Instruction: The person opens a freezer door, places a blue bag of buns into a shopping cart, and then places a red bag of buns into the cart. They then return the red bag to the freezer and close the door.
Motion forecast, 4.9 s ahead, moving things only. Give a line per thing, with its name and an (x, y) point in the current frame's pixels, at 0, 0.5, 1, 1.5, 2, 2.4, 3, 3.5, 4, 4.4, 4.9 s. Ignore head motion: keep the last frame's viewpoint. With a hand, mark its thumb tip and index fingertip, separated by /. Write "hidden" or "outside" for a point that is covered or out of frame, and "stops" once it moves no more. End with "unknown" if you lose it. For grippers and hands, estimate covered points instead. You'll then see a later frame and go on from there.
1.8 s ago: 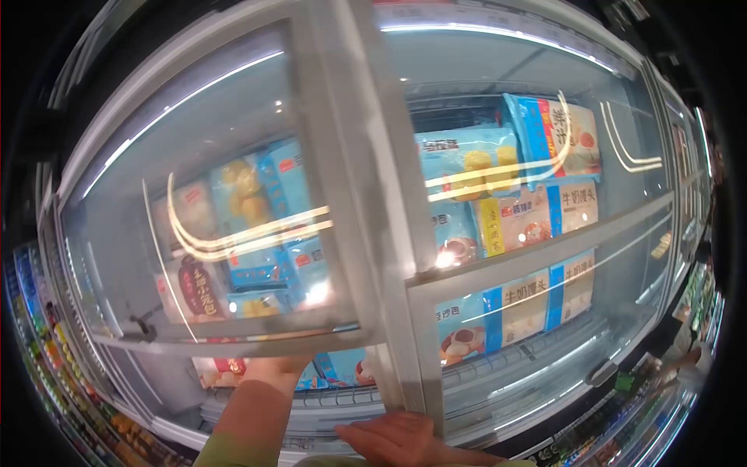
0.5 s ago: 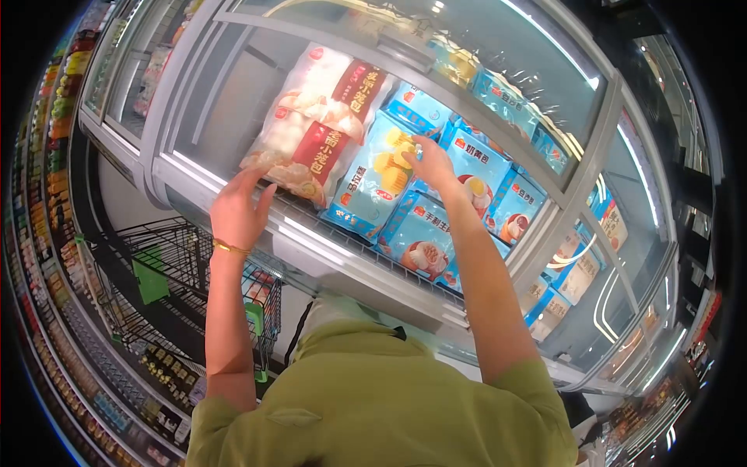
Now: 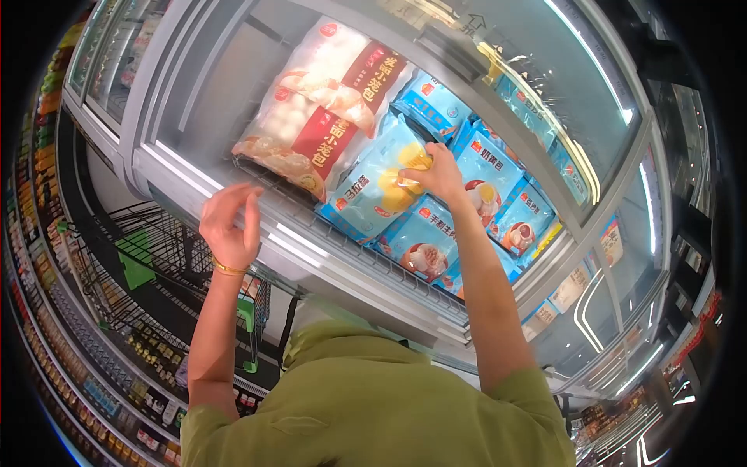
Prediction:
blue bag of yellow sponge cakes: (379, 181) (381, 236) (375, 173) (376, 173) (379, 171) (391, 171) stops
left hand: (252, 197)/(256, 192) (249, 200)/(251, 197) (249, 201)/(251, 198) (250, 199)/(253, 198) (249, 203)/(251, 202) (252, 202)/(255, 206) (253, 201)/(257, 208) (253, 204)/(256, 207) (248, 213)/(246, 205) (193, 298)/(200, 288) (246, 331)/(246, 329)
right hand: (405, 174)/(425, 151) (429, 255)/(436, 237) (408, 150)/(428, 125) (365, 203)/(381, 142) (373, 168)/(407, 127) (451, 90)/(481, 80) (452, 96)/(475, 90) (424, 141)/(436, 128) (353, 323)/(365, 288) (354, 328)/(374, 302) (354, 325)/(375, 297)

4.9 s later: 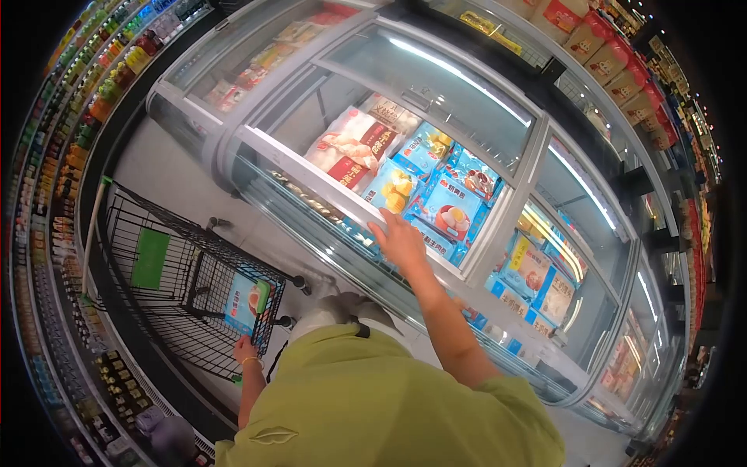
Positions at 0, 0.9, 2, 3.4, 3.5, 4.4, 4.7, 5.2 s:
blue bag of lotus paste buns: (247, 304) (247, 304) (247, 304) (236, 303) (237, 301) (181, 263) (223, 239) (423, 212)
left hand: (248, 333)/(247, 334) (248, 334)/(252, 336) (249, 327)/(254, 328) (248, 324)/(245, 333) (247, 320)/(245, 331) (194, 300)/(199, 285) (205, 273)/(212, 253) (381, 200)/(381, 198)
right hand: (374, 227)/(388, 212) (381, 216)/(391, 220) (387, 215)/(397, 224) (244, 241)/(239, 232) (212, 289)/(204, 280) (214, 260)/(226, 258) (269, 252)/(276, 242) (449, 231)/(445, 225)

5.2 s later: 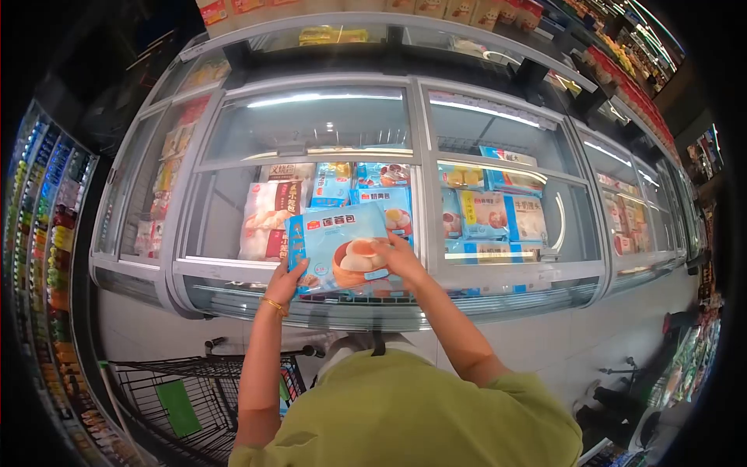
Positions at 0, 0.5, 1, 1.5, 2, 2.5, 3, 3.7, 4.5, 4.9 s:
blue bag of lotus paste buns: (340, 248) (352, 197) (384, 163) (381, 160) (379, 161) (366, 156) (368, 154) (374, 213) (368, 212) (360, 212)
left hand: (306, 258)/(307, 253) (326, 198)/(326, 200) (369, 179)/(363, 173) (367, 168)/(364, 165) (362, 169)/(357, 163) (342, 153)/(344, 157) (344, 154)/(345, 151) (352, 218)/(350, 212) (348, 206)/(347, 215) (336, 197)/(339, 212)
right hand: (374, 245)/(371, 240) (376, 193)/(385, 186) (395, 160)/(408, 155) (396, 159)/(411, 162) (393, 163)/(402, 163) (394, 151)/(398, 152) (396, 153)/(399, 152) (389, 221)/(404, 216) (394, 204)/(392, 217) (393, 200)/(391, 207)

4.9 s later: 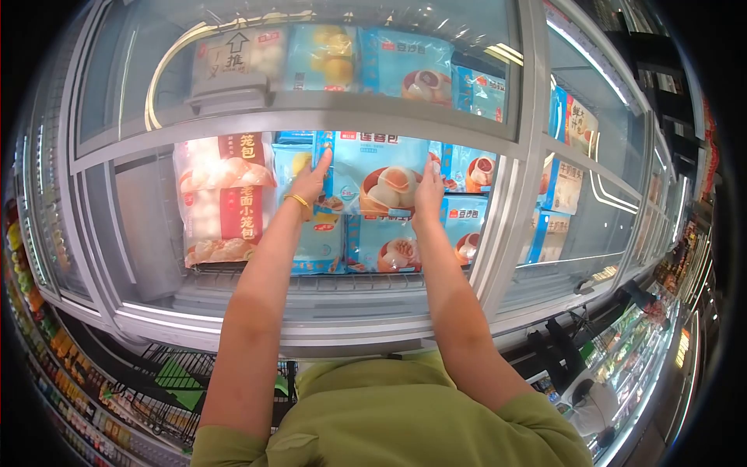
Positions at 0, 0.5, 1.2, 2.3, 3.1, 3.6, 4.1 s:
blue bag of lotus paste buns: (372, 170) (356, 178) (350, 191) (453, 334) (508, 381) (411, 313) (402, 313)
left hand: (331, 150)/(330, 159) (303, 149)/(313, 166) (303, 176)/(295, 193) (419, 394)/(416, 344) (447, 400)/(473, 376) (384, 364)/(373, 328) (371, 347)/(345, 318)
right hand: (434, 162)/(422, 163) (411, 164)/(411, 166) (393, 178)/(391, 180) (505, 353)/(507, 313) (535, 355)/(521, 336) (452, 361)/(454, 314) (443, 338)/(437, 288)

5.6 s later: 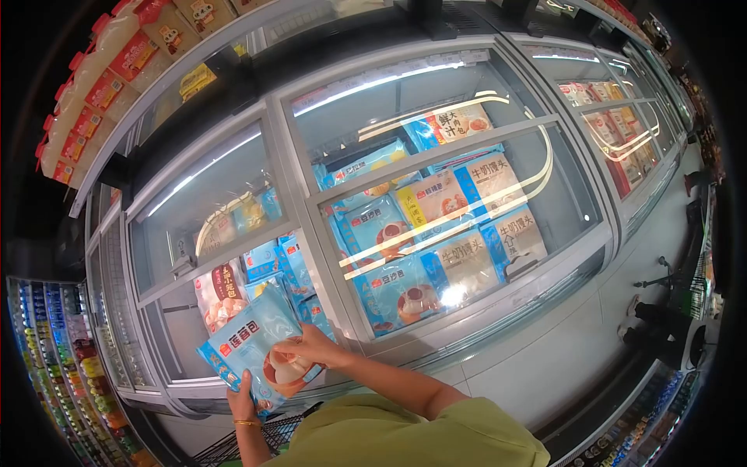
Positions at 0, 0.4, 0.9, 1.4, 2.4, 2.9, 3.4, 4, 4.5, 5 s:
blue bag of lotus paste buns: (264, 350) (249, 352) (228, 368) (225, 367) (235, 382) (243, 386) (241, 385) (232, 387) stops
left hand: (247, 373)/(247, 368) (247, 367)/(249, 365) (224, 369)/(239, 360) (239, 363)/(246, 358) (238, 368)/(248, 359) (237, 370)/(248, 361) (231, 375)/(248, 371) (239, 381)/(237, 359) (240, 386)/(236, 363) (237, 378)/(241, 360)
right hand: (279, 347)/(279, 331) (280, 345)/(279, 331) (283, 316)/(285, 328) (275, 334)/(277, 333) (290, 325)/(301, 323) (285, 331)/(299, 321) (296, 327)/(302, 320) (287, 331)/(291, 322) stops

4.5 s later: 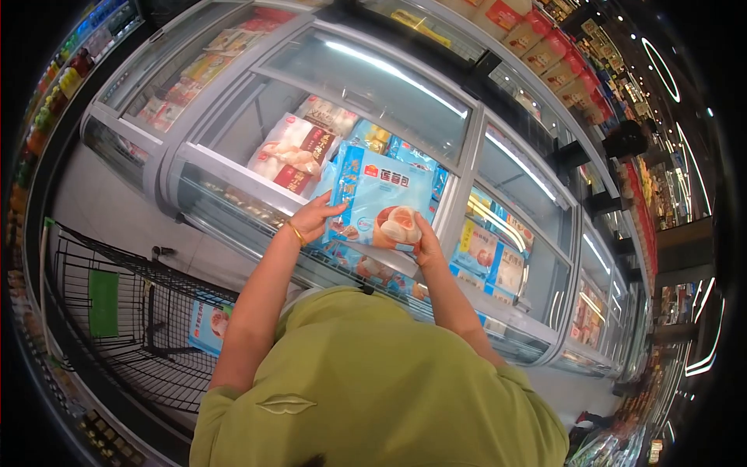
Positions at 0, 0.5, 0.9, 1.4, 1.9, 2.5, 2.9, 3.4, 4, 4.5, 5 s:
blue bag of lotus paste buns: (378, 198) (379, 196) (369, 194) (379, 178) (421, 133) (419, 133) (416, 130) hidden hidden hidden hidden
left hand: (347, 207)/(354, 191) (349, 200)/(354, 194) (352, 195)/(350, 196) (353, 196)/(347, 194) (389, 155)/(387, 153) (397, 163)/(392, 150) (359, 179)/(362, 167) (124, 312)/(123, 310) (212, 357)/(211, 356) (213, 341)/(213, 355) (194, 342)/(204, 345)
right hand: (418, 212)/(411, 213) (407, 212)/(399, 216) (399, 215)/(392, 221) (387, 212)/(385, 218) (426, 161)/(436, 162) (412, 165)/(426, 160) (372, 203)/(372, 198) (349, 241)/(350, 225) (324, 242)/(333, 218) (209, 316)/(211, 299) (204, 317)/(224, 315)

